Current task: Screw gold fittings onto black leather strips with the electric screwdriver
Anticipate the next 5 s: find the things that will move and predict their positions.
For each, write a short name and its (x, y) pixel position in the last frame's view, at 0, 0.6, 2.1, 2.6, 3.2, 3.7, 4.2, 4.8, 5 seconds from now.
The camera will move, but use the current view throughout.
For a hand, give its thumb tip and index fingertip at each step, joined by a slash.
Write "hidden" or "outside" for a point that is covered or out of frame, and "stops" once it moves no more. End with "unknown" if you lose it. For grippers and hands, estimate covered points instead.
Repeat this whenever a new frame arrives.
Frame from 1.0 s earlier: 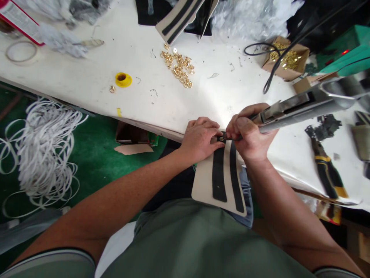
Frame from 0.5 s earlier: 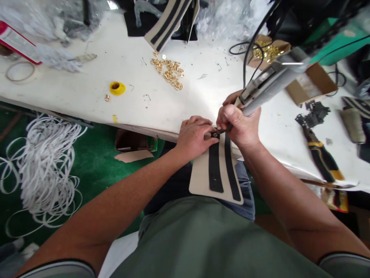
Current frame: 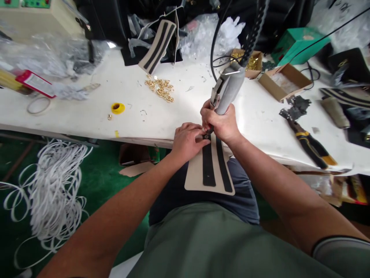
grey electric screwdriver: (225, 93) (222, 97) (228, 92) (222, 90) (237, 60) (221, 111) stops
beige leather panel with black strips: (209, 162) (210, 164) (213, 173) (212, 175) (208, 167) (207, 167) (210, 169) stops
left hand: (208, 142)/(207, 134) (209, 142)/(207, 135) (211, 143)/(207, 136) (211, 142)/(208, 136) (209, 142)/(206, 135) (206, 142)/(197, 126) (202, 144)/(192, 121) (207, 141)/(207, 136) (208, 141)/(207, 141)
right hand: (202, 113)/(206, 119) (200, 120)/(201, 119) (201, 114)/(205, 116) (198, 114)/(203, 115) (224, 84)/(231, 81) (210, 137)/(208, 134) (209, 141)/(207, 141) (213, 142)/(211, 144) (215, 142)/(212, 143)

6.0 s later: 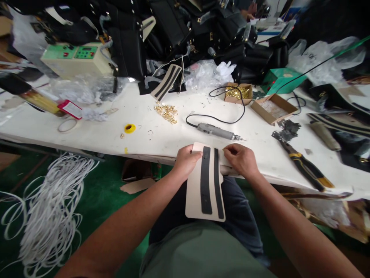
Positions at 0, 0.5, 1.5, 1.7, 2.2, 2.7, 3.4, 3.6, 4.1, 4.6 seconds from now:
beige leather panel with black strips: (205, 182) (204, 183) (188, 192) (193, 195) (192, 184) (193, 183) (213, 203) (215, 203) (210, 196) (209, 234)
small gold fitting: hidden hidden hidden hidden hidden hidden (212, 186) (213, 192) (209, 188) (203, 213)
left hand: (203, 154)/(203, 154) (204, 154)/(203, 154) (187, 161)/(184, 156) (192, 163)/(188, 159) (194, 156)/(194, 155) (194, 155)/(196, 150) (201, 199)/(210, 191) (203, 199)/(211, 187) (201, 197)/(211, 192) (201, 226)/(209, 229)
right hand: (226, 151)/(224, 153) (219, 155)/(216, 152) (215, 180)/(215, 170) (203, 167)/(205, 160) (204, 159)/(204, 152) (199, 159)/(204, 145) (219, 208)/(224, 196) (221, 209)/(229, 196) (235, 183)/(215, 183) (209, 220)/(203, 206)

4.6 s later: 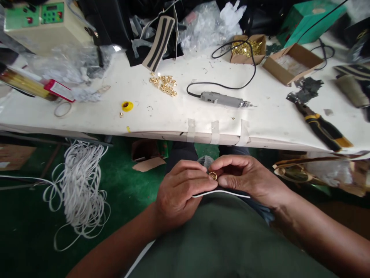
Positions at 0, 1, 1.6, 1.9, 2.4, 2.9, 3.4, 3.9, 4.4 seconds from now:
beige leather panel with black strips: (220, 192) (214, 204) (213, 209) (212, 209) (211, 210) (208, 208) (209, 207) (215, 208) (220, 211)
small gold fitting: (213, 176) (209, 193) (210, 196) (212, 190) (210, 193) (208, 192) (210, 192) (211, 192) (214, 191)
left hand: (211, 187)/(221, 187) (207, 201)/(210, 199) (207, 206)/(210, 202) (202, 207)/(209, 203) (204, 204)/(211, 201) (206, 204)/(209, 200) (211, 208)/(210, 199) (208, 207)/(211, 201) (210, 210)/(213, 203)
right hand: (219, 181)/(212, 170) (212, 195)/(209, 195) (215, 198)/(209, 199) (217, 193)/(211, 196) (217, 196)/(210, 197) (214, 196)/(210, 200) (215, 198)/(212, 197) (219, 196)/(210, 198) (221, 198)/(215, 196)

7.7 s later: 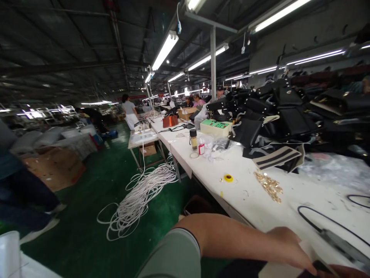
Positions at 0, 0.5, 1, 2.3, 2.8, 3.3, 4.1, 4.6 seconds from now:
beige leather panel with black strips: (295, 268) (297, 277) outside outside outside outside outside outside
left hand: outside/(301, 245) outside/(313, 259) outside outside/(326, 269) unknown

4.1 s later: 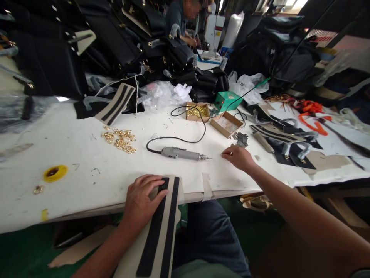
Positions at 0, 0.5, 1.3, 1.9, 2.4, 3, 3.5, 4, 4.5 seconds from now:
beige leather panel with black strips: (155, 232) (154, 232) (153, 234) (154, 233) (153, 234) (153, 233) (153, 233) (155, 237) (164, 199)
right hand: (223, 155)/(222, 156) (223, 155)/(222, 154) (223, 156)/(222, 156) (222, 148)/(225, 151) stops

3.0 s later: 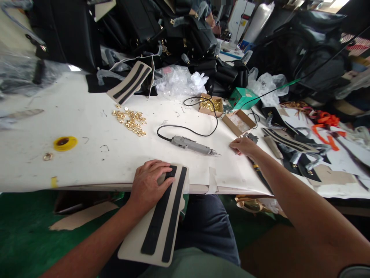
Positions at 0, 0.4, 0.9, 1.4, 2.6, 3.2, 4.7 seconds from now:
beige leather panel with black strips: (157, 215) (156, 215) (158, 219) (169, 186) (161, 221) stops
left hand: (172, 176)/(171, 171) (172, 176)/(171, 172) (170, 178)/(171, 172) (165, 179)/(168, 173) (173, 181)/(172, 173) (174, 179)/(172, 173) (170, 181)/(171, 174)

